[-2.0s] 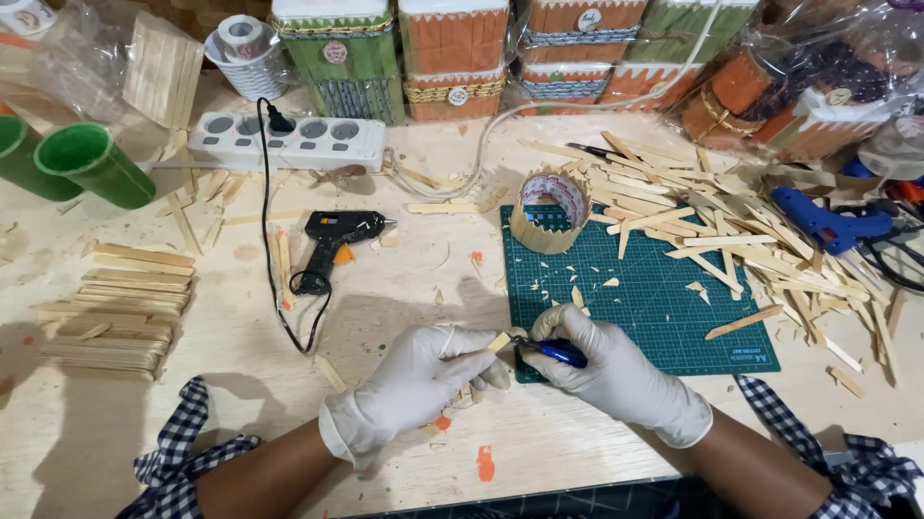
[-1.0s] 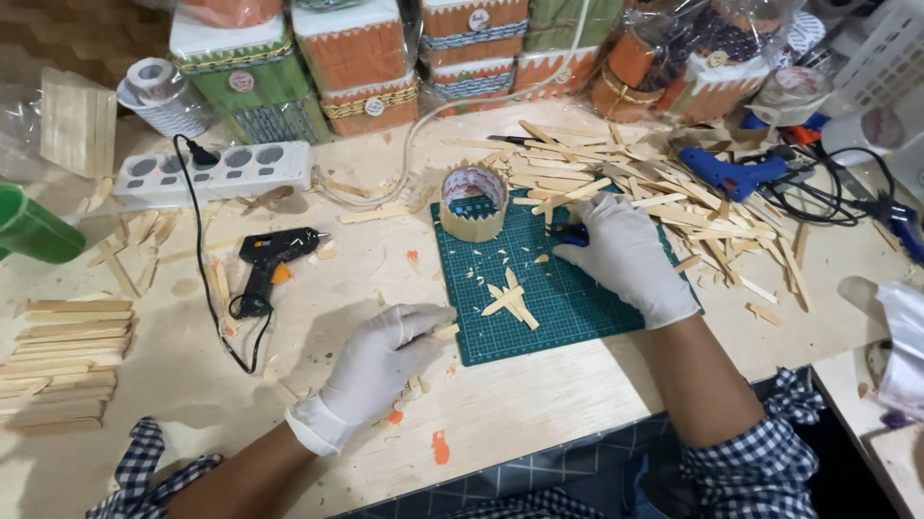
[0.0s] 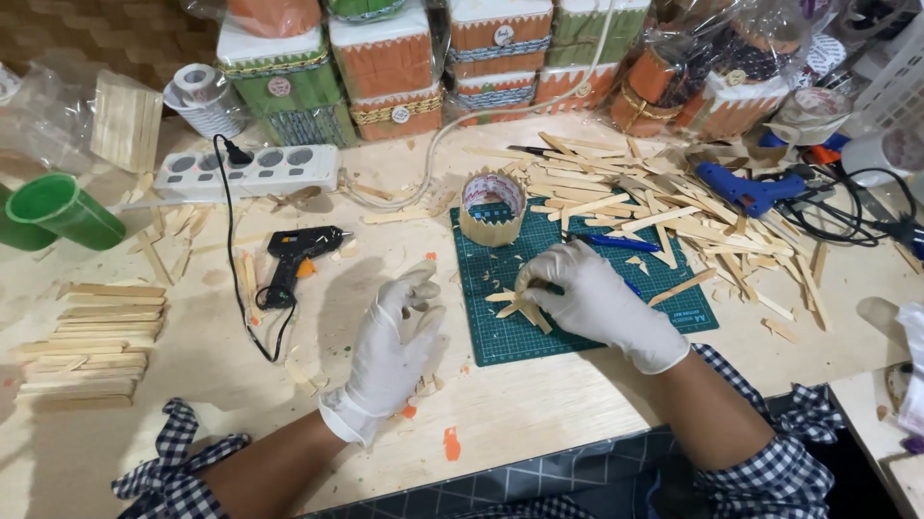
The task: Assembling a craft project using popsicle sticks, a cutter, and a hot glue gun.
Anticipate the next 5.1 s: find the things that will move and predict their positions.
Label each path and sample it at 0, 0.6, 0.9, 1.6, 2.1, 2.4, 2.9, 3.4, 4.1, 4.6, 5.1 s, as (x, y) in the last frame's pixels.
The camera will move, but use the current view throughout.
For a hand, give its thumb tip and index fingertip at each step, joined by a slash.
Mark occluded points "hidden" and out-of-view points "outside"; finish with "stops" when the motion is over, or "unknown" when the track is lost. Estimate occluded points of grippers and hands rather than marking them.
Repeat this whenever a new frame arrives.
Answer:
round popsicle stick holder: (492, 209) (489, 209) (474, 236) (438, 256) (430, 279) (456, 308) (450, 310) (475, 215) (465, 171) stops
left hand: (442, 313)/(429, 270) (434, 307)/(431, 275) (461, 310)/(399, 246) (456, 332)/(374, 229) (454, 334)/(397, 238) (455, 340)/(412, 260) (453, 337)/(433, 276) (452, 318)/(375, 245) (443, 338)/(436, 290) (442, 306)/(440, 306) (327, 247)/(293, 212)
right hand: (521, 295)/(525, 289) (517, 241)/(503, 210) (487, 261)/(488, 243) (456, 296)/(470, 279) (444, 337)/(475, 218) (458, 363)/(448, 261) (450, 359)/(442, 277) (449, 265)/(468, 182) (446, 202)/(476, 137) (455, 242)/(482, 255) (458, 350)/(431, 338)

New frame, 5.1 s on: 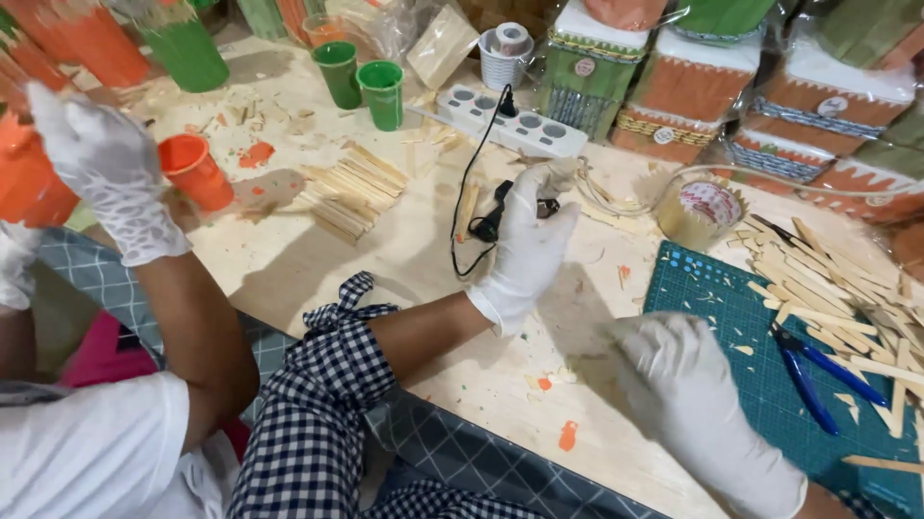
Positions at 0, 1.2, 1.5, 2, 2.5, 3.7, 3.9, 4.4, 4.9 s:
small bunch of cut stick pieces: hidden (692, 344) (688, 351) (721, 326) (702, 338) stops
long wooden popsicle stick: hidden hidden hidden hidden hidden hidden hidden (890, 340) (775, 330)
left hand: (571, 207)/(568, 165) (585, 241)/(583, 216) (586, 248)/(581, 219) (582, 254)/(579, 227) (586, 252)/(583, 229) (592, 257)/(601, 247) (594, 258)/(604, 246) (594, 257)/(601, 247) (626, 302)/(647, 298)
right hand: (625, 355)/(608, 331) (728, 336)/(736, 322) (690, 364)/(693, 339) (732, 343)/(728, 326) (753, 332)/(755, 321) outside (915, 366)/outside (872, 353)/(892, 353) (769, 319)/(770, 302)

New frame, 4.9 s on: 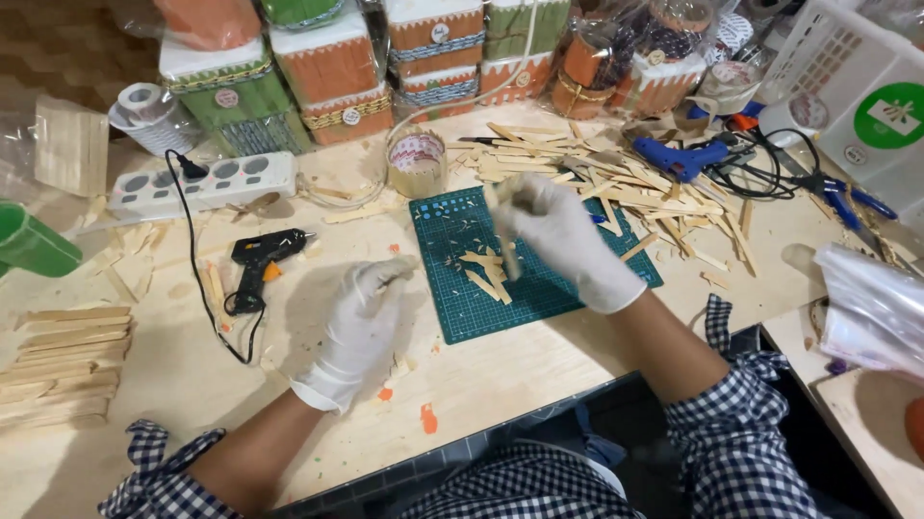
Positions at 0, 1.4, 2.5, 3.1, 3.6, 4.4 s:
blue-handled cutter pliers: (595, 219) (419, 257) (409, 276) (411, 277) (406, 274) (423, 284)
long wooden popsicle stick: (501, 231) (379, 287) (383, 299) stops
left hand: (399, 281)/(408, 269) (386, 284)/(397, 295) (384, 289)/(389, 274) (386, 292)/(389, 275) (386, 289)/(390, 273) (400, 279)/(392, 267)
right hand: (492, 226)/(486, 213) (429, 259)/(408, 236) (419, 296)/(421, 273) (420, 294)/(425, 270) (415, 296)/(416, 272) (422, 289)/(437, 292)

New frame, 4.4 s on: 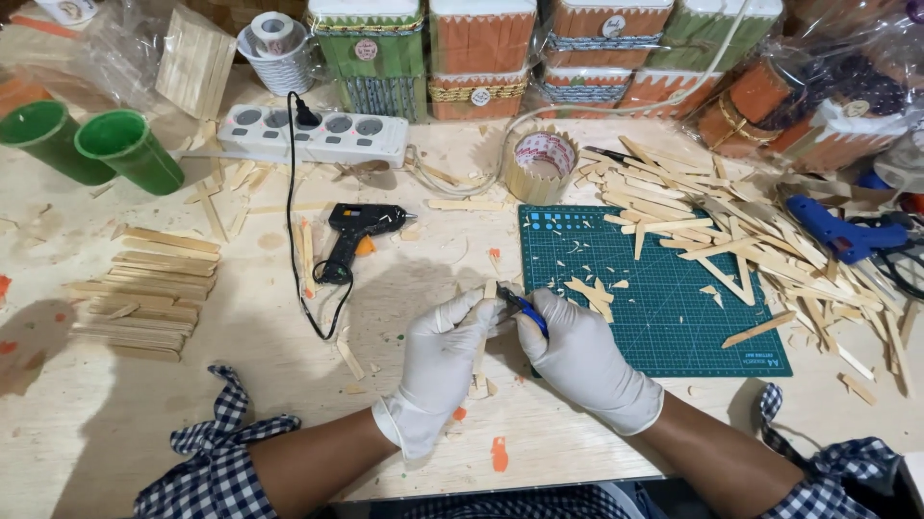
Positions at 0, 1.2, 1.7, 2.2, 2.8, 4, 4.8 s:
blue-handled cutter pliers: (528, 311) (527, 306) (529, 308) (541, 295) (544, 293) (527, 311) (528, 308)
long wooden popsicle stick: (484, 320) (489, 308) (491, 305) (488, 285) (474, 271) (486, 291) (488, 296)
left hand: (506, 301)/(496, 282) (512, 296)/(503, 273) (514, 305)/(505, 285) (502, 292)/(504, 281) (479, 279)/(489, 264) (491, 298)/(496, 281) (494, 304)/(499, 283)
right hand: (518, 312)/(531, 317) (525, 315)/(520, 304) (526, 316)/(527, 314) (548, 282)/(531, 309) (533, 302)/(543, 304) (519, 324)/(532, 312) (521, 315)/(530, 324)

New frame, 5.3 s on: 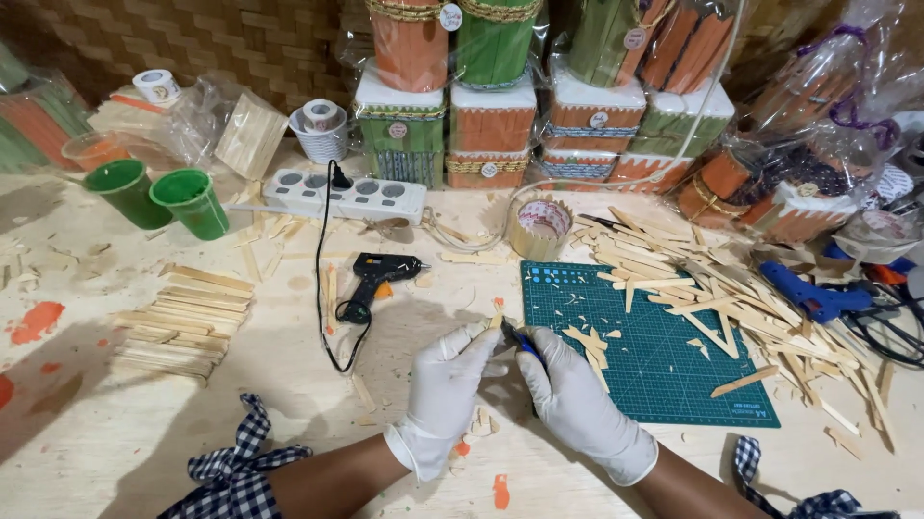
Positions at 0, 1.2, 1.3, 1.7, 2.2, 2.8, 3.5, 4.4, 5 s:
blue-handled cutter pliers: (524, 343) (529, 346) (530, 347) (525, 341) (528, 344) (529, 349) (554, 340) (571, 317) (548, 328)
long wooden popsicle stick: (492, 330) (500, 337) (502, 338) (499, 335) (502, 337) (504, 340) (515, 356) (469, 309) (489, 349)
left hand: (494, 336)/(499, 322) (500, 344)/(509, 335) (504, 347)/(507, 331) (498, 342)/(503, 326) (501, 342)/(509, 330) (504, 345)/(511, 341) (523, 364)/(522, 350) (471, 297)/(482, 296) (505, 334)/(514, 331)
right hand: (522, 357)/(515, 336) (526, 355)/(529, 357) (528, 355)/(532, 358) (529, 355)/(519, 352) (529, 357)/(520, 340) (531, 361)/(532, 356) (523, 347)/(530, 343) (565, 314)/(552, 309) (556, 335)/(534, 317)

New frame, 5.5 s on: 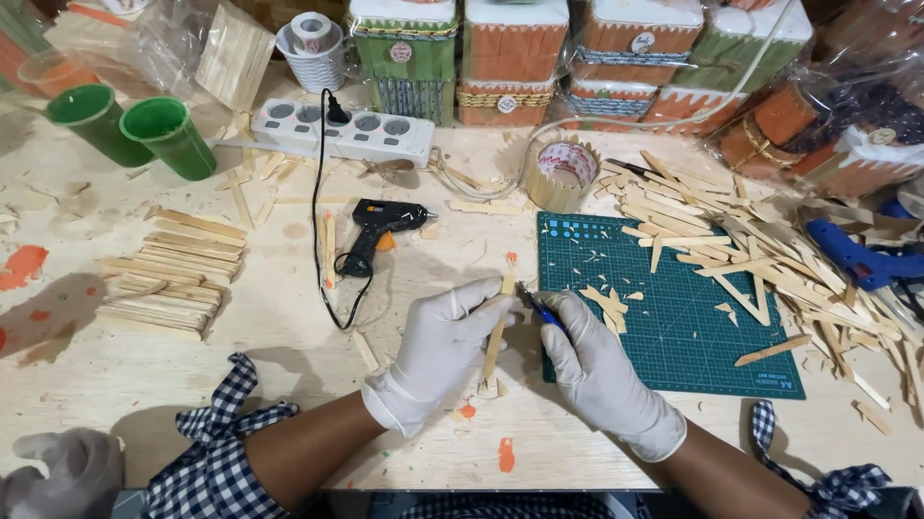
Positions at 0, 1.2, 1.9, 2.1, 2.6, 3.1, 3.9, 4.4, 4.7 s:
long wooden popsicle stick: (498, 326) (501, 335) (502, 337) (501, 336) (501, 333) (502, 335) (506, 344) (500, 333) (501, 333)
left hand: (507, 305)/(504, 276) (507, 316)/(512, 295) (509, 312)/(511, 289) (510, 312)/(511, 288) (508, 312)/(514, 291) (511, 312)/(519, 297) (520, 320)/(527, 307) (510, 309)/(516, 290) (510, 310)/(513, 289)
right hand: (546, 329)/(532, 302) (543, 330)/(535, 305) (540, 329)/(536, 314) (543, 330)/(530, 308) (547, 330)/(531, 310) (551, 332)/(532, 312) (544, 331)/(546, 318) (539, 328)/(528, 304) (542, 328)/(529, 305)

